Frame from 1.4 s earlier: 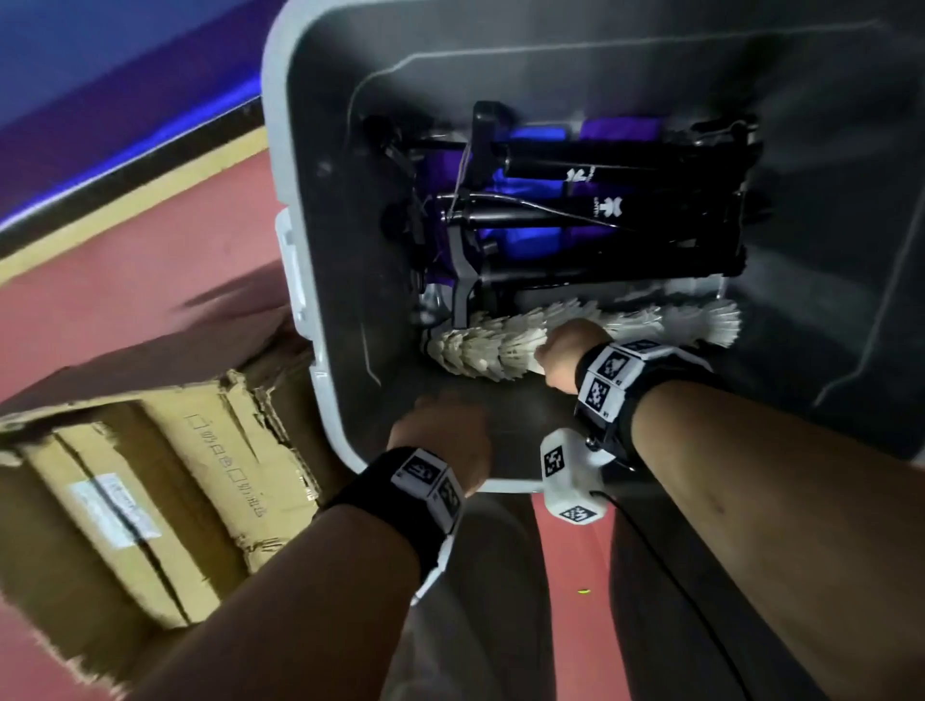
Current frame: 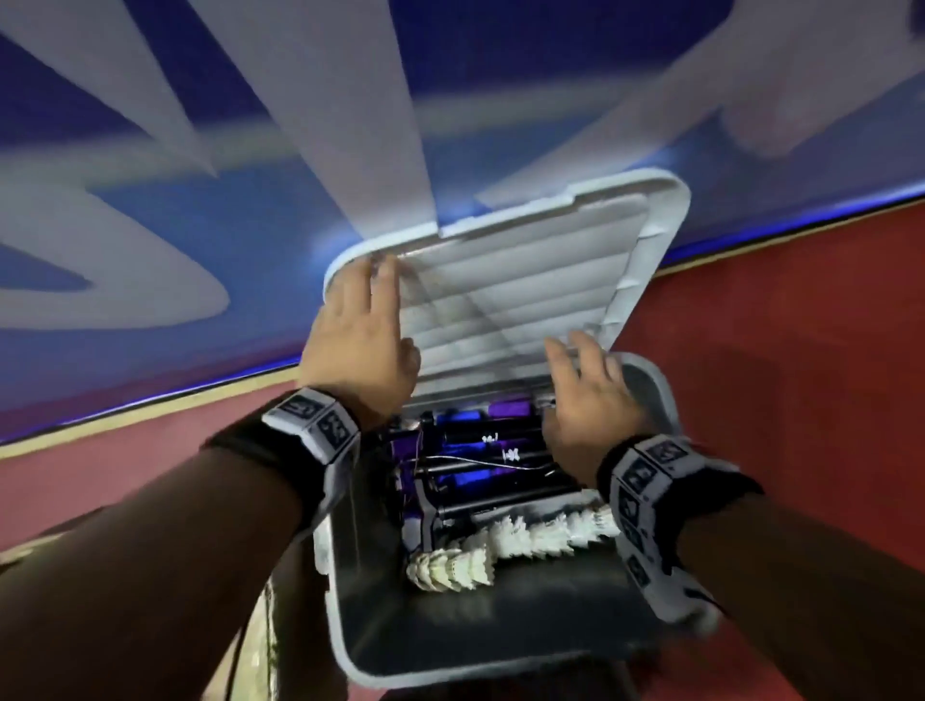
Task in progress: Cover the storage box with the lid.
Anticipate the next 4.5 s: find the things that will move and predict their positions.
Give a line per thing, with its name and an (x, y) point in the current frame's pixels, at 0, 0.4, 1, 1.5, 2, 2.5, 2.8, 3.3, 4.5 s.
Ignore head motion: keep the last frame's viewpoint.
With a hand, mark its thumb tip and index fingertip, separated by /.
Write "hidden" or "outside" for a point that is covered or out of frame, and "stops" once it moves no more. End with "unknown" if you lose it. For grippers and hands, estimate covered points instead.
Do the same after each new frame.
white plastic storage box lid: (506, 289) (484, 307) (522, 450) (557, 606) (535, 669) (503, 547) (485, 528) (511, 499) (509, 494)
left hand: (407, 350)/(392, 280) (398, 326)/(381, 251) (504, 518)/(458, 461) outside (301, 650)/(229, 650) (325, 618)/(282, 610) (313, 605)/(292, 591) (340, 603)/(325, 596) (390, 520)/(300, 523)
right hand: (556, 416)/(552, 342) (495, 339)/(466, 224) (516, 444)/(555, 408) outside/(664, 684) outside (746, 631)/(759, 574) (651, 566)/(687, 537) (645, 541)/(718, 521) (649, 503)/(725, 468)

